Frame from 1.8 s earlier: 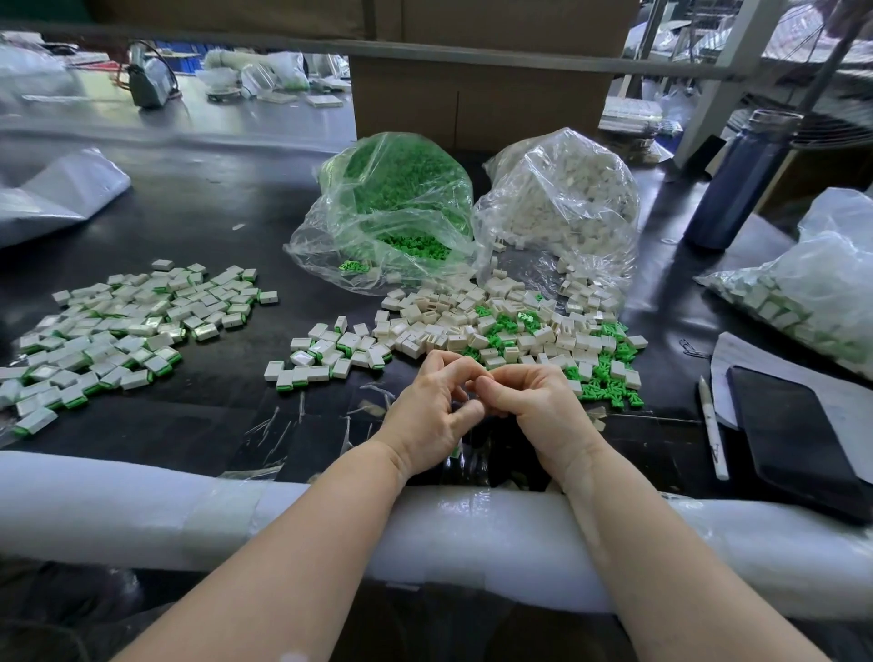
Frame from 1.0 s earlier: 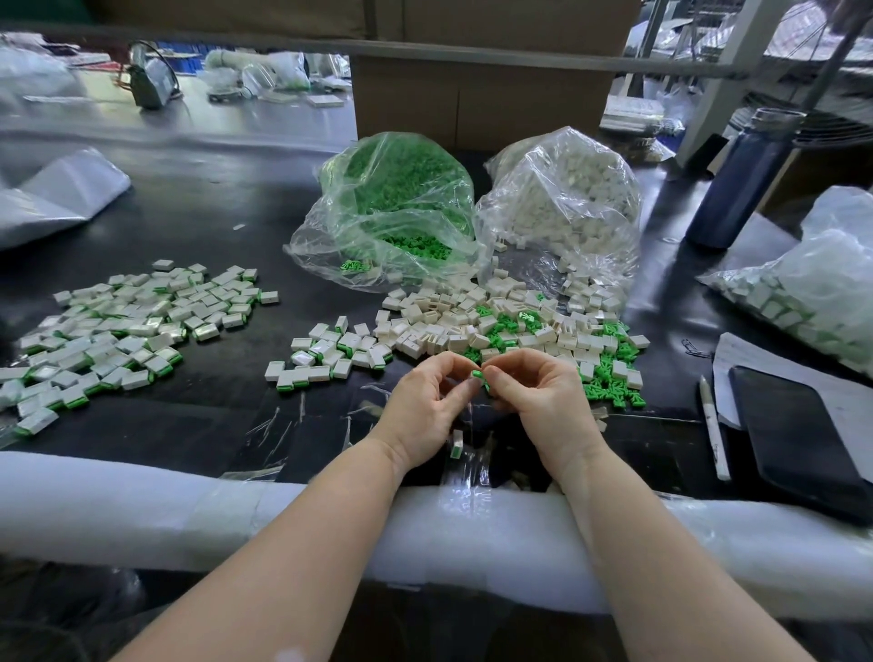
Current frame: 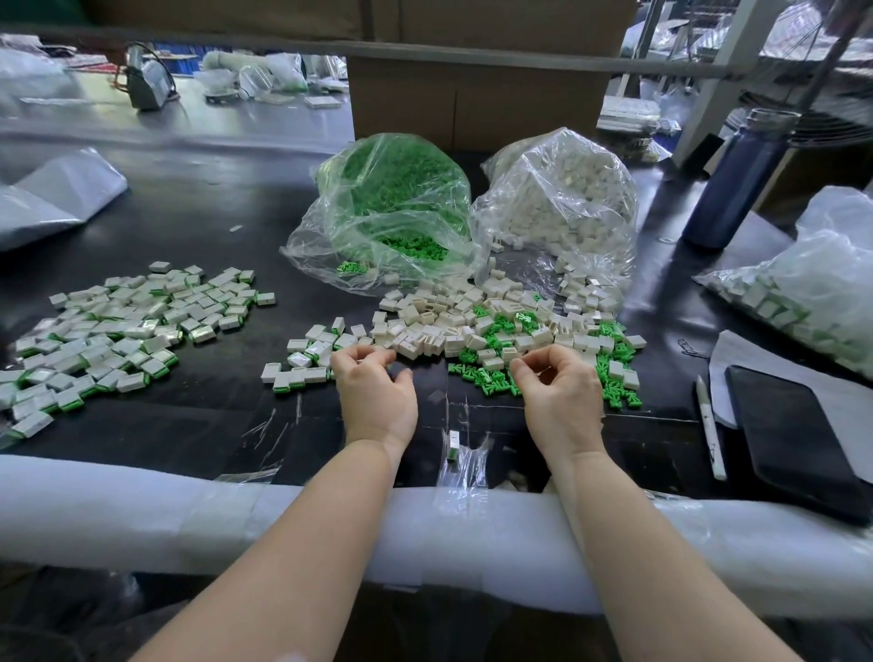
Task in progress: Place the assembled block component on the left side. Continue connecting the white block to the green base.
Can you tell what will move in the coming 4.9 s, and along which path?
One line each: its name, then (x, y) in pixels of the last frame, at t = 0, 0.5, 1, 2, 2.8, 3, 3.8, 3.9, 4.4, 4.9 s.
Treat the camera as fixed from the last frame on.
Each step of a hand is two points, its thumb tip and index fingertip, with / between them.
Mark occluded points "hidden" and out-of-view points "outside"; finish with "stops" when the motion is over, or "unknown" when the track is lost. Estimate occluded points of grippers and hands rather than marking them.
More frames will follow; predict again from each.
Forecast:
small white block: hidden hidden hidden hidden hidden hidden (470, 391) (470, 391) (464, 379) (467, 372)
left hand: (400, 363)/(386, 346) (411, 367)/(389, 352) (440, 375)/(441, 356) (450, 380)/(452, 368) (454, 381)/(457, 371) (454, 382)/(456, 372) (458, 381)/(464, 375) (457, 381)/(463, 367) (461, 378)/(462, 373) (472, 368)/(472, 366)
right hand: (509, 357)/(513, 367) (519, 368)/(514, 362) (499, 371)/(493, 361) (500, 368)/(483, 347) (506, 370)/(491, 361) (506, 370)/(493, 363) (493, 368)/(487, 365) (495, 367)/(489, 364) (487, 375)/(490, 372) (486, 367)/(488, 361)

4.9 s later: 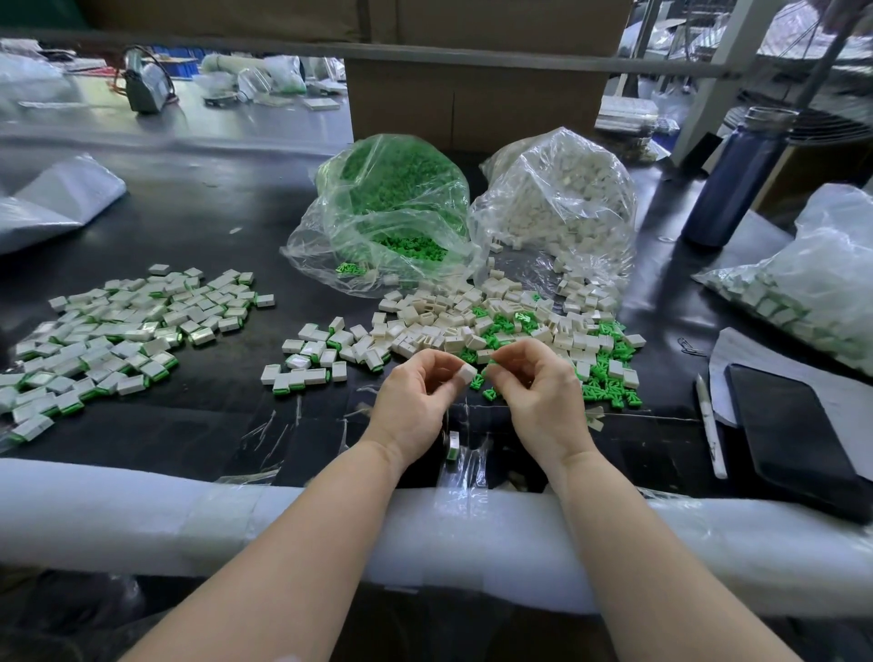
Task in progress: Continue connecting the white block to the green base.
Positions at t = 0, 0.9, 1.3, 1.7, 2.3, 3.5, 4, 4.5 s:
small white block: (467, 373) (467, 374) (460, 375) (467, 382) (469, 390) (465, 387) (465, 401) (468, 402)
small green base: (483, 371) (482, 372) (478, 374) (475, 376) (475, 381) (472, 385) (470, 399) hidden
left hand: (472, 368)/(471, 366) (468, 377)/(466, 373) (465, 379)/(472, 362) (475, 383)/(476, 372) (468, 386)/(476, 381) (462, 382)/(472, 379) (465, 394)/(475, 392) (468, 399)/(479, 396)
right hand: (485, 367)/(487, 361) (486, 367)/(484, 360) (482, 372)/(480, 366) (479, 375)/(477, 369) (476, 383)/(474, 374) (472, 379)/(473, 394) (468, 391)/(476, 411) (467, 394)/(477, 413)

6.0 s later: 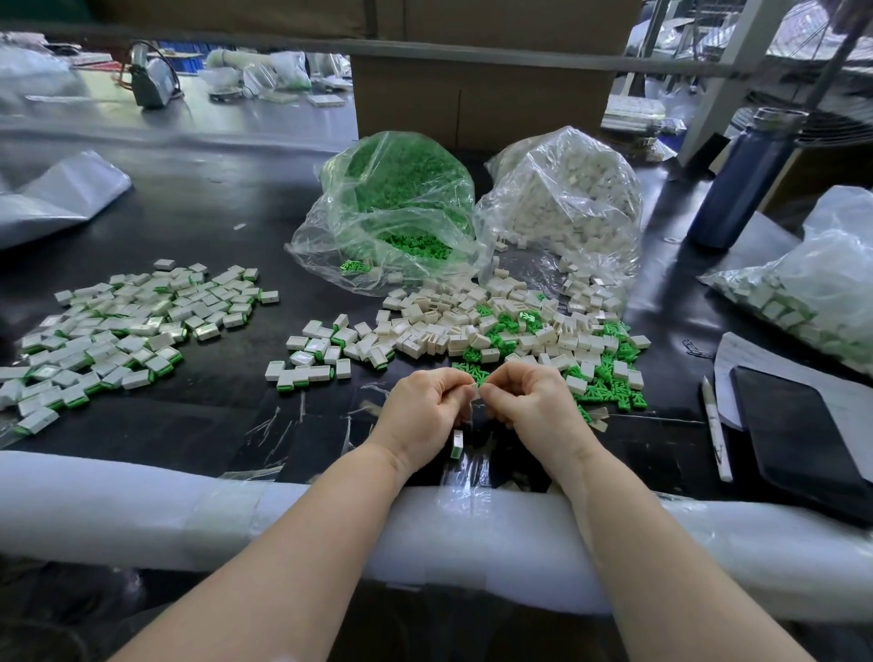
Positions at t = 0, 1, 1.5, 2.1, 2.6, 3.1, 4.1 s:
left hand: (471, 384)/(480, 385) (477, 393)/(489, 383) (482, 399)/(498, 390) (481, 399)/(495, 393) stops
right hand: (477, 387)/(478, 397) (467, 373)/(453, 385) (471, 379)/(456, 395) stops

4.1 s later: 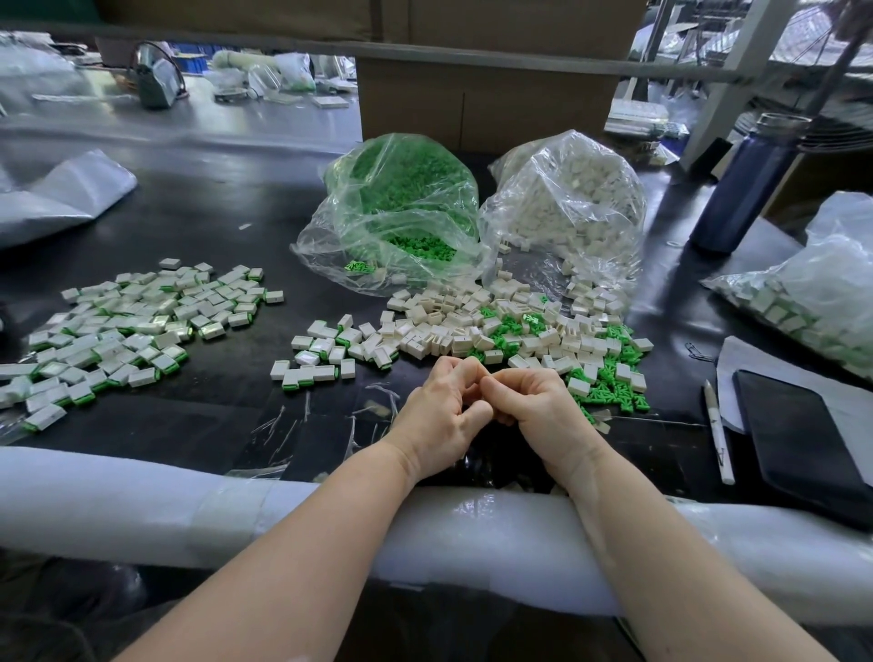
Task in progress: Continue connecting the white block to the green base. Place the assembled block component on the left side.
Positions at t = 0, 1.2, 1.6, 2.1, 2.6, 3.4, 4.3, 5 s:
left hand: (489, 403)/(498, 398) (485, 378)/(489, 375) (481, 387)/(485, 378) (486, 392)/(477, 372) (434, 362)/(446, 344) (430, 371)/(419, 339) (459, 384)/(463, 366) (475, 383)/(470, 379)
right hand: (477, 382)/(462, 397) (498, 352)/(473, 377) (482, 378)/(481, 380) (481, 381)/(483, 385) (518, 358)/(517, 363) (523, 369)/(517, 343) (514, 362)/(515, 358) (491, 371)/(509, 375)

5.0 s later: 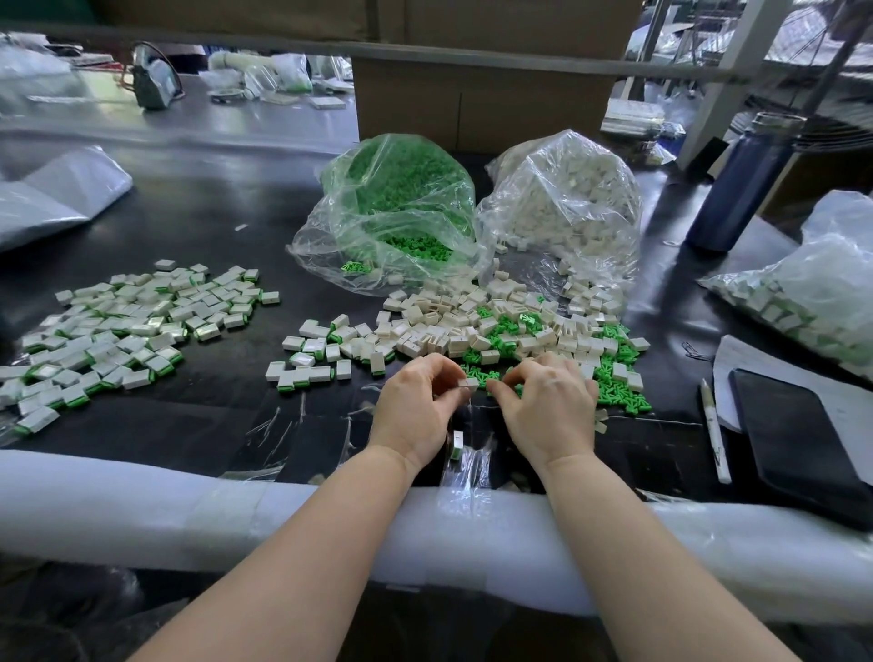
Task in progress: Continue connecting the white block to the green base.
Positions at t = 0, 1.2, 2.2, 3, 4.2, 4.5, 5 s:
small green base: hidden (484, 372) (484, 369) (482, 385) stops
left hand: (471, 383)/(466, 379) (470, 373)/(472, 369) (475, 372)/(476, 368) (469, 386)/(485, 385) (471, 373)/(478, 378) (474, 386)/(480, 388) (475, 379)/(483, 384)
right hand: (488, 372)/(505, 375) (486, 373)/(488, 370) (485, 371)/(483, 368) (476, 394)/(480, 381) (479, 375)/(479, 382) (478, 381)/(481, 396) (480, 376)/(479, 372)

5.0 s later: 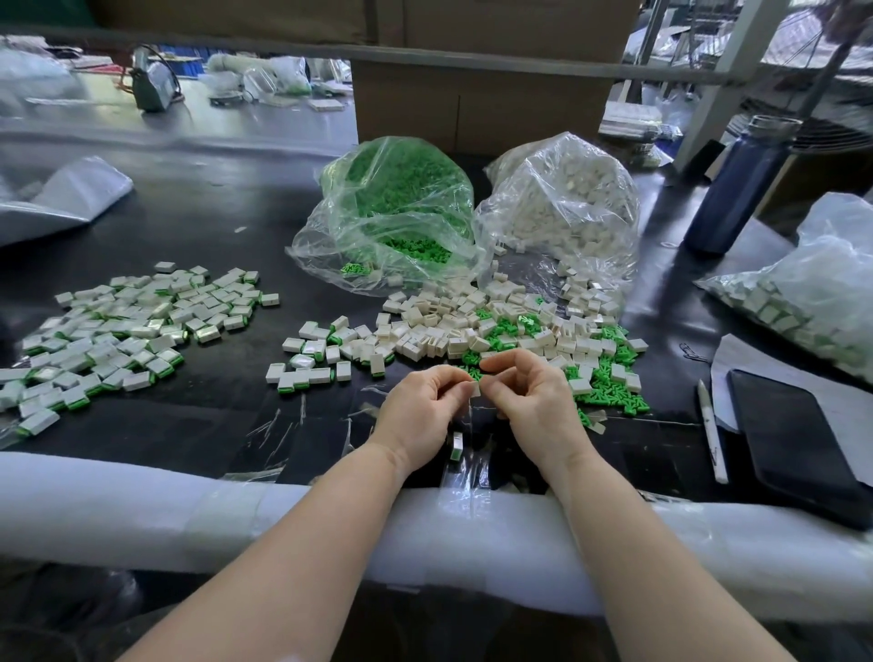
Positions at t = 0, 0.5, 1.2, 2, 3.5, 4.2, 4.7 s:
left hand: (474, 381)/(482, 385) (480, 382)/(484, 384) (476, 400)/(477, 399) (479, 388)/(484, 387) (483, 406)/(491, 398) (485, 409)/(492, 398) (479, 390)/(482, 384)
right hand: (479, 378)/(478, 373) (481, 370)/(481, 381) (477, 394)/(480, 407) (470, 385)/(476, 391) (467, 384)/(456, 398) (468, 381)/(460, 404) (477, 370)/(467, 374)

